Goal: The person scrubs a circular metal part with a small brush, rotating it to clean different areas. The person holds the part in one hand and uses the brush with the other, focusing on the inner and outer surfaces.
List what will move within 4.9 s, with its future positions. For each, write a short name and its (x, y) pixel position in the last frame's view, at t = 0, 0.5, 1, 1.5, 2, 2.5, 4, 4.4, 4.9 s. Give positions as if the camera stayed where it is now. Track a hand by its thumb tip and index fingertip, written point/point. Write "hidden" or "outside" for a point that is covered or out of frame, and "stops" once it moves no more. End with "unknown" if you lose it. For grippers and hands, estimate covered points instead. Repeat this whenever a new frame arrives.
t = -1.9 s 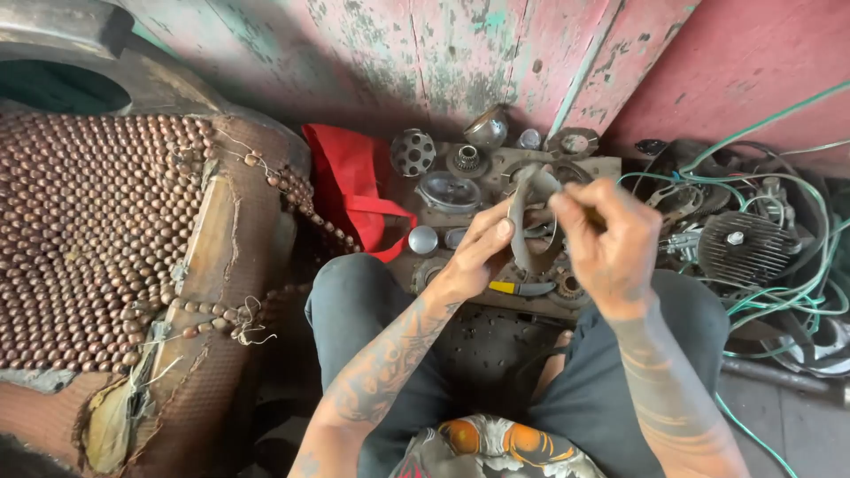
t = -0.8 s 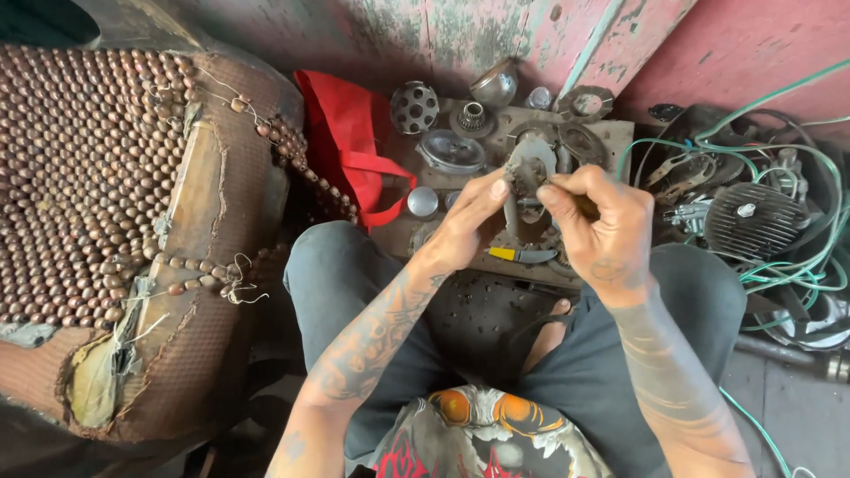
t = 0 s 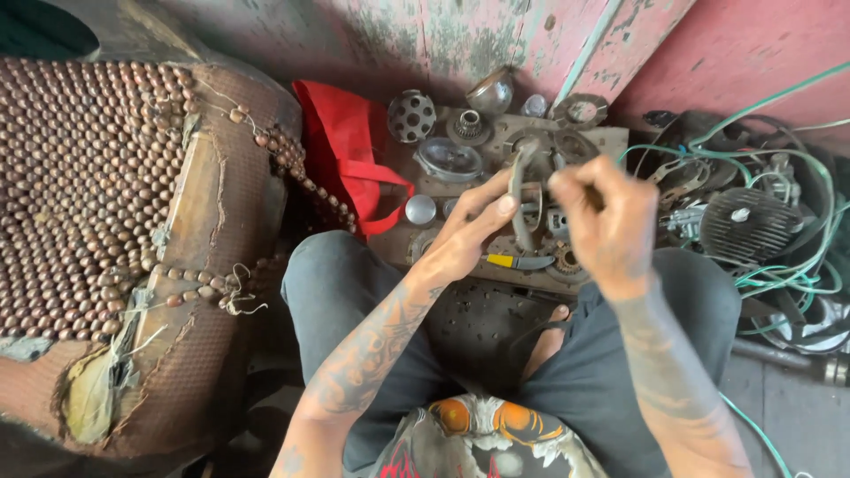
gray metal clutch ring: (529, 197) (518, 200) (527, 203) (532, 204) (522, 206) (503, 201) (525, 209) (520, 207) (537, 256)
yellow-handled wire brush: (574, 183) (553, 202) (574, 191) (577, 179) (551, 212) (654, 149) (563, 183) (562, 183) (681, 156)
left hand: (500, 195)/(538, 162) (518, 196)/(555, 160) (506, 203)/(546, 182) (519, 202)/(555, 171) (507, 187)/(555, 179) (453, 177)/(541, 166) (500, 187)/(551, 172) (483, 186)/(530, 181) (485, 214)/(582, 239)
right hand: (552, 175)/(560, 191) (537, 194)/(544, 213) (545, 179)/(559, 198) (556, 173)/(564, 195) (533, 199)/(537, 221) (662, 143)/(664, 149) (559, 174)/(560, 187) (558, 171)/(560, 181) (710, 121)/(691, 134)

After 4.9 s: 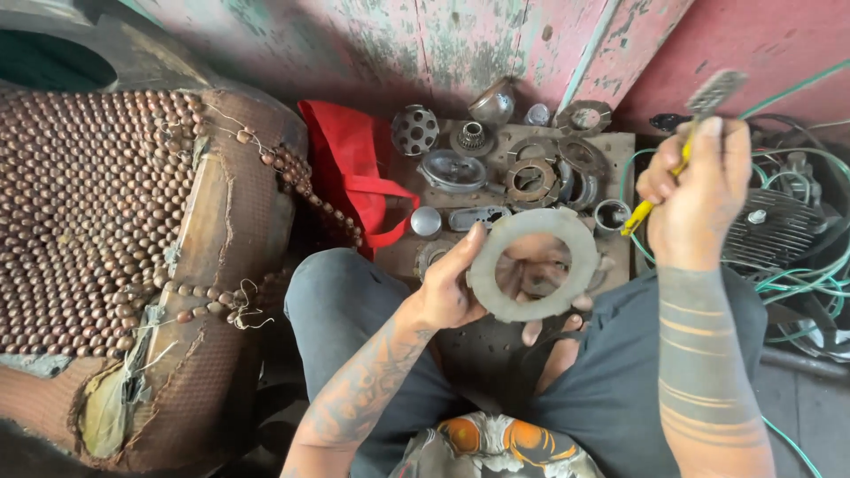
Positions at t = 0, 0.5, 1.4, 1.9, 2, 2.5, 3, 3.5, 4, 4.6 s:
gray metal clutch ring: (534, 264) (518, 271) (535, 217) (530, 223) (530, 227) (528, 230) (532, 231) (535, 228) (538, 225) (519, 219)
yellow-handled wire brush: (681, 157) (644, 182) (583, 201) (576, 210) (574, 215) (573, 204) (579, 200) (566, 210) (575, 194) (570, 193)
left hand: (479, 224)/(581, 245) (462, 219)/(568, 264) (508, 242)/(562, 210) (518, 297)/(546, 193) (522, 290)/(535, 190) (543, 316)/(537, 161) (536, 310)/(532, 169) (545, 296)/(545, 179) (547, 289)/(538, 178) (527, 277)/(530, 179)
right hand: (709, 120)/(691, 135) (653, 185)/(635, 188) (571, 186)/(569, 192) (567, 196)/(560, 197) (563, 199)/(554, 199) (590, 199)/(578, 178) (578, 200)/(570, 186) (562, 211)/(550, 211) (568, 194)/(558, 195) (559, 191)/(558, 189)

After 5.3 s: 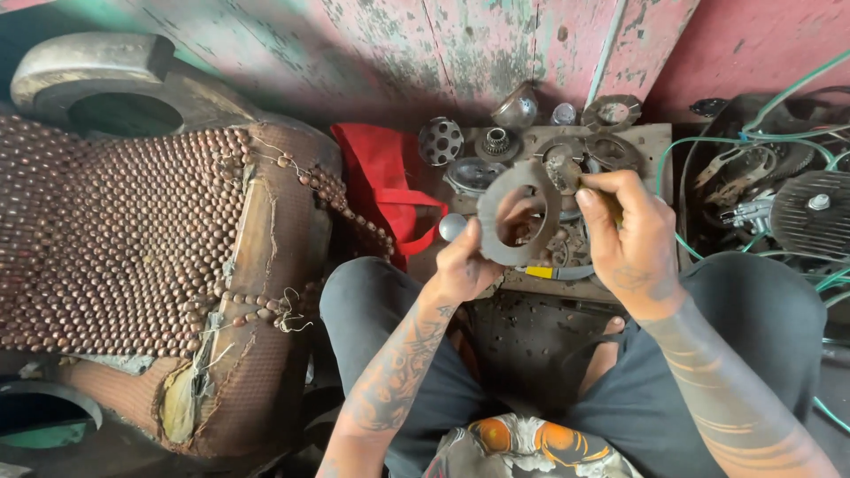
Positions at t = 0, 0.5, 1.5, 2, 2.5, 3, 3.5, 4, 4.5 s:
gray metal clutch ring: (519, 214) (544, 220) (546, 236) (536, 232) (546, 229) (537, 225) (542, 225) (559, 239) (549, 234)
yellow-handled wire brush: (584, 189) (585, 196) (654, 151) (593, 196) (584, 220) (565, 230) (580, 206) (590, 210) (563, 229)
left hand: (467, 221)/(526, 192) (520, 240)/(554, 214) (498, 232)/(560, 210) (485, 204)/(567, 197) (507, 220)/(569, 193) (513, 246)/(530, 169) (533, 266)/(534, 168) (534, 254)/(567, 200) (517, 229)/(556, 266)
right hand: (586, 189)/(583, 185) (566, 199)/(570, 207) (658, 153)/(658, 161) (579, 195)/(586, 195) (556, 207)/(570, 224) (543, 221)/(547, 229) (559, 198)/(565, 207) (574, 202)/(576, 214) (542, 222)/(550, 229)

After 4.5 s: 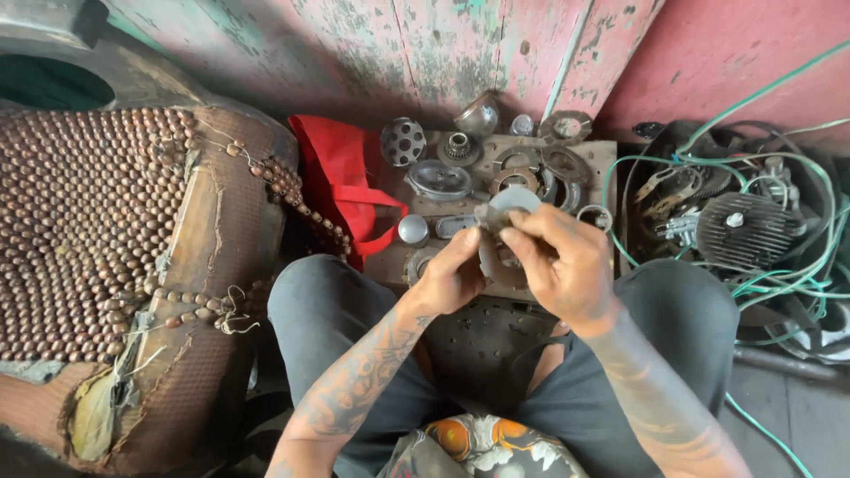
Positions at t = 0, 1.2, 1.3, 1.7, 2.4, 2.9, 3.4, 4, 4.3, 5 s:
gray metal clutch ring: (510, 236) (510, 230) (502, 226) (474, 209) (446, 201) (452, 198) (461, 196) (469, 200) (473, 206) (494, 218)
yellow-handled wire brush: (523, 232) (552, 203) (527, 220) (522, 239) (510, 246) (520, 233) (532, 216) (533, 228) (544, 213) (578, 197)
left hand: (479, 230)/(515, 268) (486, 235)/(531, 202) (477, 235)/(517, 206) (444, 231)/(463, 161) (417, 234)/(421, 147) (406, 213)/(444, 164) (407, 197)/(468, 174) (418, 199)/(479, 182) (426, 199)/(488, 188) (443, 207)/(504, 193)
right hand: (504, 225)/(511, 232) (533, 193)/(534, 204) (506, 213)/(510, 224) (507, 238)/(505, 234) (495, 240)/(507, 264) (503, 237)/(504, 241) (518, 220)/(518, 210) (505, 230)/(505, 230) (529, 213)/(532, 217) (550, 197)/(552, 192)

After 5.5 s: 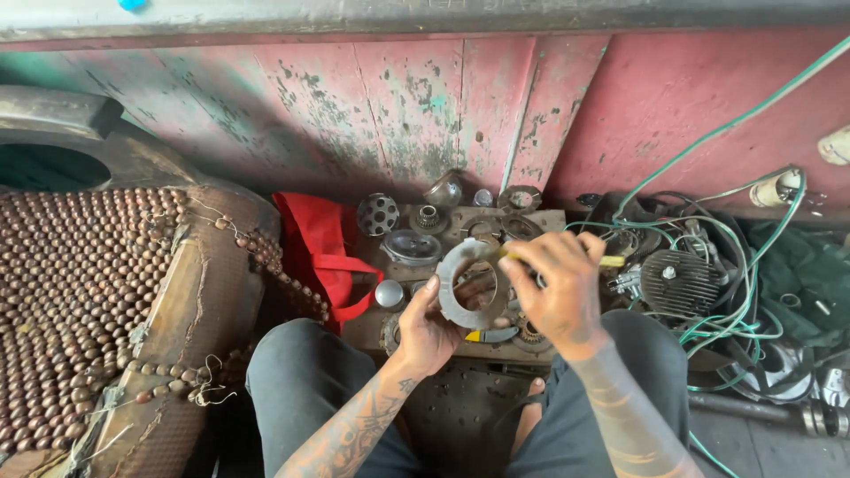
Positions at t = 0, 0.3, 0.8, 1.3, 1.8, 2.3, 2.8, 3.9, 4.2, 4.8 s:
gray metal clutch ring: (474, 284) (481, 298) (482, 302) (483, 296) (476, 292) (476, 285) (488, 285) (473, 303) (470, 289) (471, 282)
yellow-handled wire brush: (525, 255) (510, 270) (494, 281) (500, 277) (491, 275) (497, 271) (505, 271) (488, 276) (488, 272) (494, 266)
left hand: (428, 274)/(478, 258) (445, 283)/(495, 273) (458, 296)/(495, 281) (464, 287)/(497, 259) (455, 290)/(486, 267) (465, 289)/(473, 251) (479, 291)/(489, 258) (450, 284)/(486, 262) (450, 281)/(468, 244) (455, 287)/(467, 245)
right hand: (501, 259)/(506, 252) (482, 274)/(484, 265) (473, 287)/(473, 278) (488, 282)/(484, 273) (480, 273)/(475, 265) (484, 268)/(477, 266) (493, 270)/(486, 269) (485, 266)/(482, 263) (475, 277)/(471, 272) (483, 269)/(479, 266)

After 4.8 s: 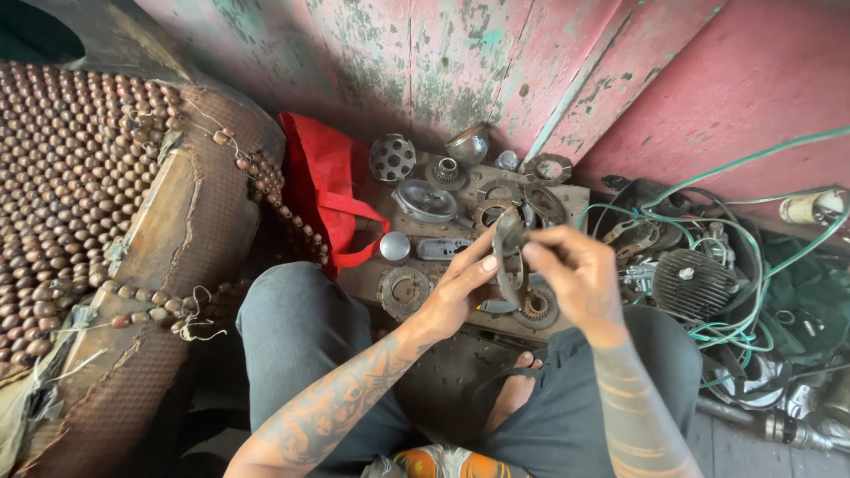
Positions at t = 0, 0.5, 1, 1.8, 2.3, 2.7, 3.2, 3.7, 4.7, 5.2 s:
gray metal clutch ring: (510, 259) (515, 260) (518, 262) (520, 262) (517, 256) (511, 256) (510, 246) (469, 232) (458, 234) (449, 238)
yellow-handled wire brush: (539, 246) (545, 245) (550, 240) (560, 239) (552, 235) (540, 263) (545, 257) (539, 265) (553, 249) (516, 266)
left hand: (495, 263)/(510, 216) (498, 259)/(518, 216) (499, 259)/(521, 222) (499, 271)/(526, 222) (507, 277)/(516, 207) (500, 273)/(507, 201) (502, 262)/(508, 206) (467, 255)/(452, 176) (432, 263)/(444, 178) (403, 253)/(437, 205)
right hand: (526, 246)/(520, 241) (525, 241)/(524, 233) (530, 239)/(534, 234) (545, 231)/(547, 226) (538, 232)/(537, 225) (523, 261)/(522, 256) (528, 261)/(532, 247) (526, 271)/(522, 258) (534, 247)/(527, 239) (499, 271)/(492, 264)

